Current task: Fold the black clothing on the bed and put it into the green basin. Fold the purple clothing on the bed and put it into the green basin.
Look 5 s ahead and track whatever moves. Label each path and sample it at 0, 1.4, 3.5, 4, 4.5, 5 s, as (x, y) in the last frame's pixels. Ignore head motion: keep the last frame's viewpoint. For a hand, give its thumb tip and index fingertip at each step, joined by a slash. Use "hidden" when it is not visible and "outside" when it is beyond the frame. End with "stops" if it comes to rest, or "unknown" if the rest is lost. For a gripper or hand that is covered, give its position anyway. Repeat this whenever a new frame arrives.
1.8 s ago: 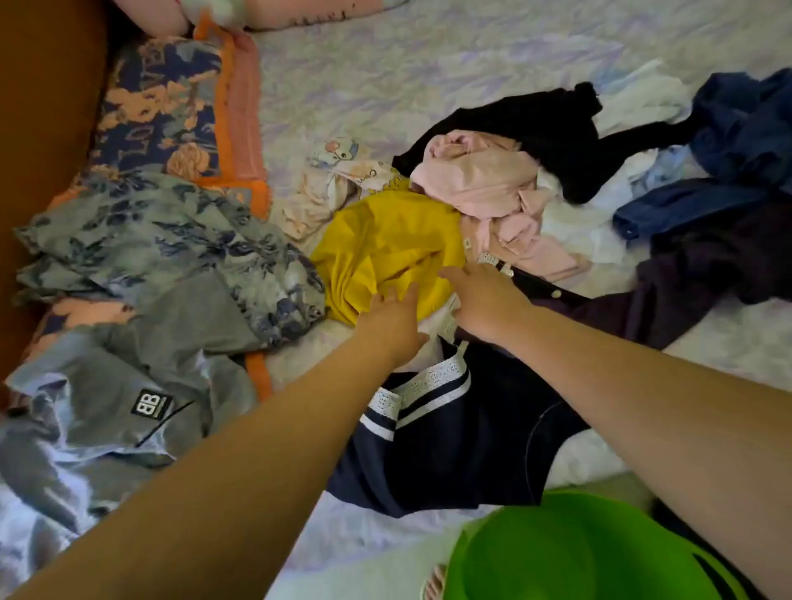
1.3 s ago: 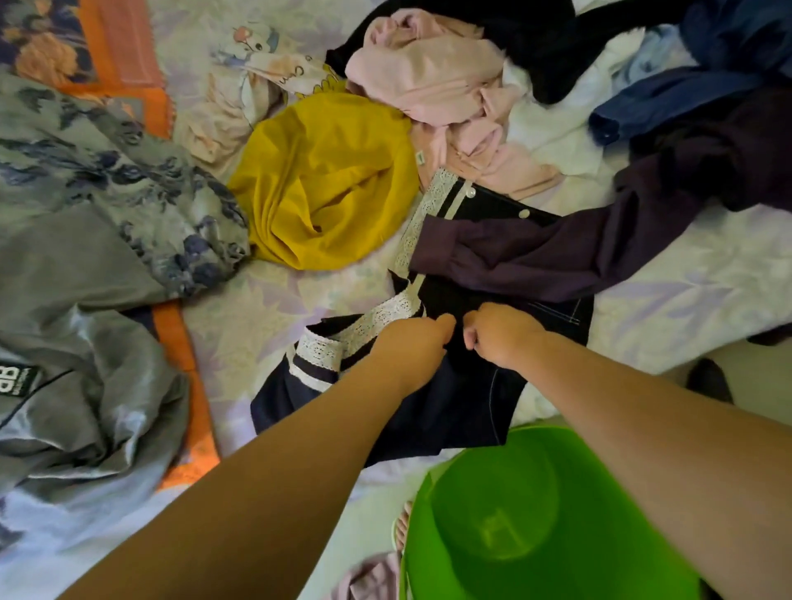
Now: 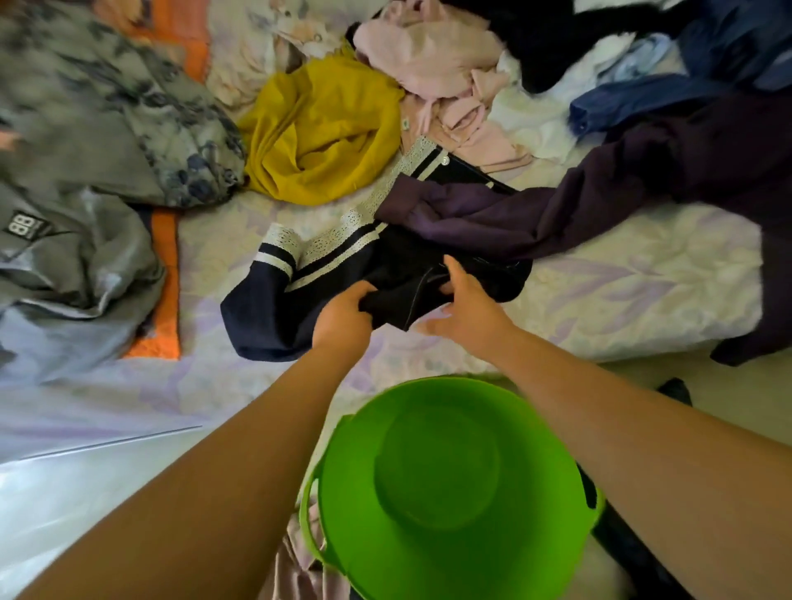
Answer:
black garment with white lace trim: (371, 275) (417, 361) (441, 462) stops
dark purple garment: (674, 167) (674, 167) (674, 167) (767, 171) (725, 186) (666, 188)
left hand: (356, 316)/(379, 296) (340, 355)/(354, 362) (552, 269)/(526, 274) (735, 142)/(668, 103) (656, 166)/(667, 174) (562, 193)/(566, 201)
right hand: (414, 322)/(440, 262) (460, 310)/(446, 321) (567, 273)/(562, 266) (743, 208)/(733, 197) (786, 126)/(755, 178) (650, 181)/(632, 179)

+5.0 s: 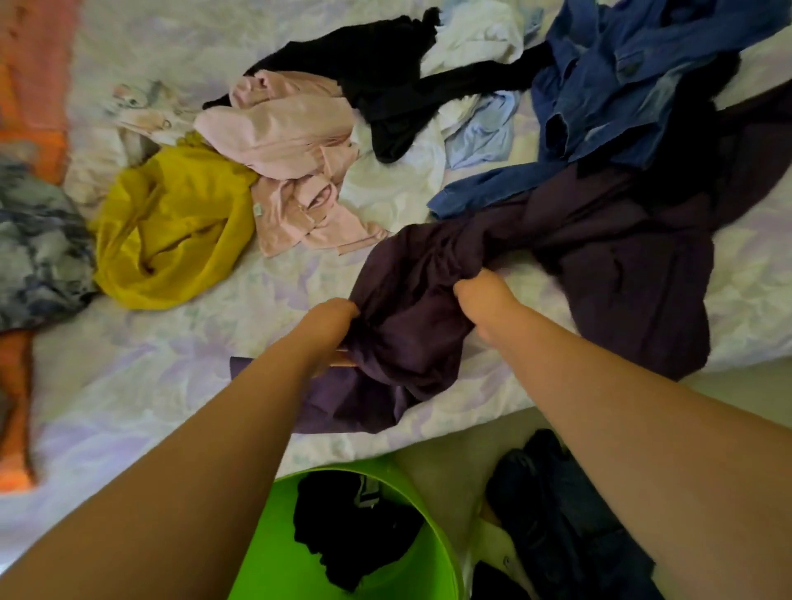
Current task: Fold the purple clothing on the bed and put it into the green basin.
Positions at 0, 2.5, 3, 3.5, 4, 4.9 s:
dark purple garment: (520, 254) (249, 312) (225, 333) (226, 409) (294, 507) (352, 569)
left hand: (358, 316)/(368, 318) (184, 341)/(209, 321) (102, 394)/(140, 374) (131, 450)/(150, 440) (210, 584)/(220, 546) (264, 588)/(275, 531)
right hand: (456, 285)/(450, 275) (280, 353)/(260, 357) (283, 324)/(250, 334) (208, 399)/(198, 397) (263, 534)/(260, 529) (286, 557)/(293, 557)

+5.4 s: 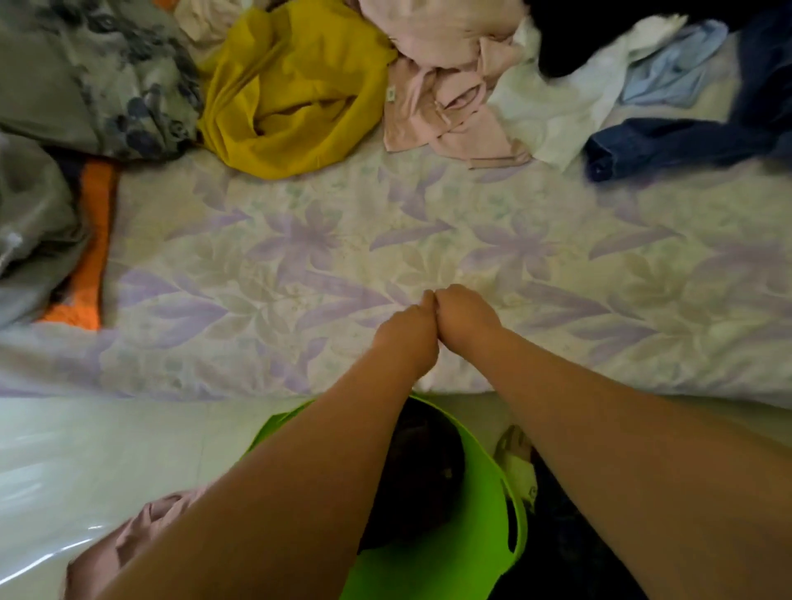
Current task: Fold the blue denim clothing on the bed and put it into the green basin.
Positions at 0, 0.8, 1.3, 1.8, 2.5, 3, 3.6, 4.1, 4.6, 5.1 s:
blue denim shirt: (749, 105) outside outside (777, 90) (656, 138) (651, 155) outside hidden hidden hidden
left hand: (425, 330)/(427, 282) (636, 145)/(597, 157) (632, 210)/(613, 200) (480, 149)/(470, 150) (604, 94)/(584, 100) (646, 86)/(627, 107) outside unknown
right hand: (442, 306)/(440, 311) (656, 176)/(657, 171) (578, 242)/(579, 240) (716, 190)/(690, 193) (644, 51)/(675, 53) (645, 80)/(648, 99) outside unknown

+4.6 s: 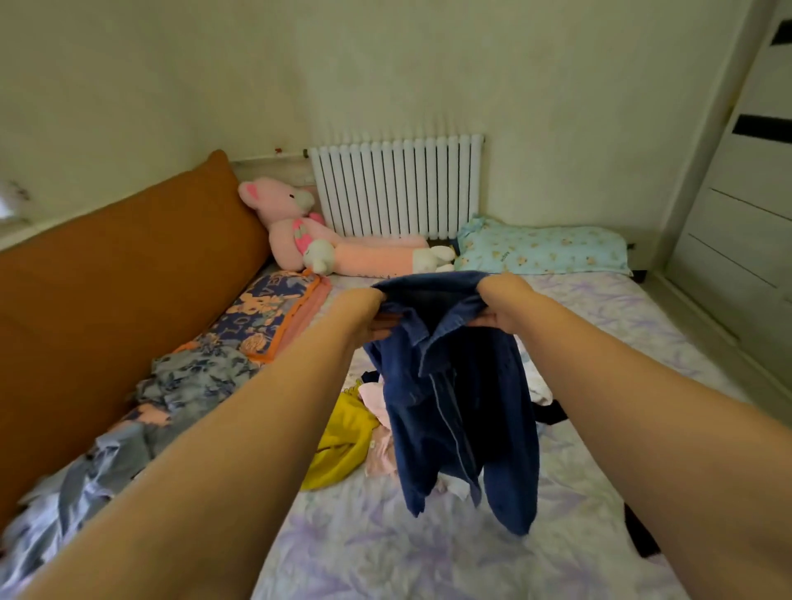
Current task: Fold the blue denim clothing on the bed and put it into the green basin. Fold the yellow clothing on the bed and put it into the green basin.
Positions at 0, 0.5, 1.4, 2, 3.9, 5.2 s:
blue denim shirt: (455, 384) (422, 391) (385, 415) (378, 376) outside outside
left hand: (385, 298)/(392, 306) (361, 323)/(357, 324) (373, 334)/(366, 332) (356, 307)/(338, 301) outside (310, 467)/(307, 452)
right hand: (471, 289)/(468, 288) (475, 294)/(466, 288) (356, 299)/(355, 304) (384, 384)/(404, 379) outside (331, 456)/(336, 458)

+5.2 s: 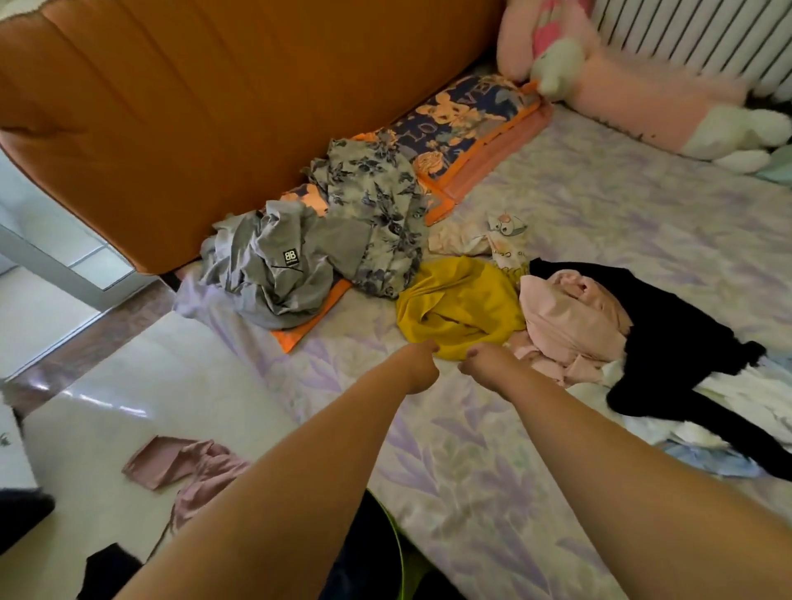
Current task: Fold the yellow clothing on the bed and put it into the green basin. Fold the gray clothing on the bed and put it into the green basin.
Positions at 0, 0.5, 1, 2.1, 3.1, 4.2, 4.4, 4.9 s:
mustard yellow garment: (460, 306) (460, 306) (452, 302) (414, 404) (237, 487) (283, 517) hidden hidden
left hand: (431, 366)/(434, 342) (401, 357)/(401, 347) (391, 333)/(393, 350) (398, 359)/(398, 369) (196, 475)/(241, 476) (276, 399)/(274, 413) (278, 337)/(276, 352) (261, 264)/(259, 273)
right hand: (460, 364)/(463, 370) (427, 347)/(427, 337) (393, 351)/(396, 352) (429, 386)/(419, 381) (255, 490)/(245, 508) (294, 403)/(288, 404) (286, 346)/(282, 348) (265, 274)/(254, 276)

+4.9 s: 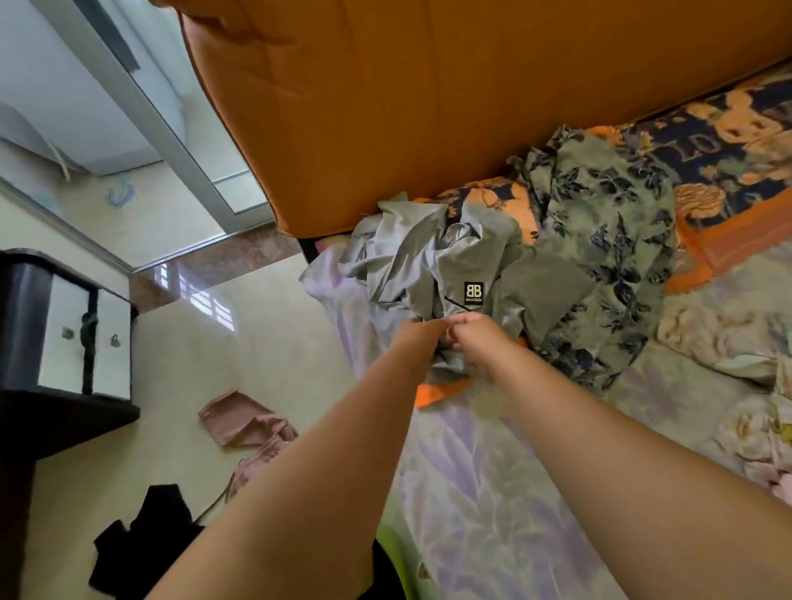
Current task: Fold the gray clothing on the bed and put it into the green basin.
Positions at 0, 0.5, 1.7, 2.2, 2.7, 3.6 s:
gray shirt with BB logo: (452, 278) (453, 291) (501, 371) (637, 505) (787, 577) (766, 594)
left hand: (454, 321)/(442, 326) (429, 257)/(401, 226) (554, 384)/(517, 319) outside outside outside
right hand: (452, 333)/(435, 328) (471, 238)/(501, 199) (646, 363)/(643, 316) outside outside unknown

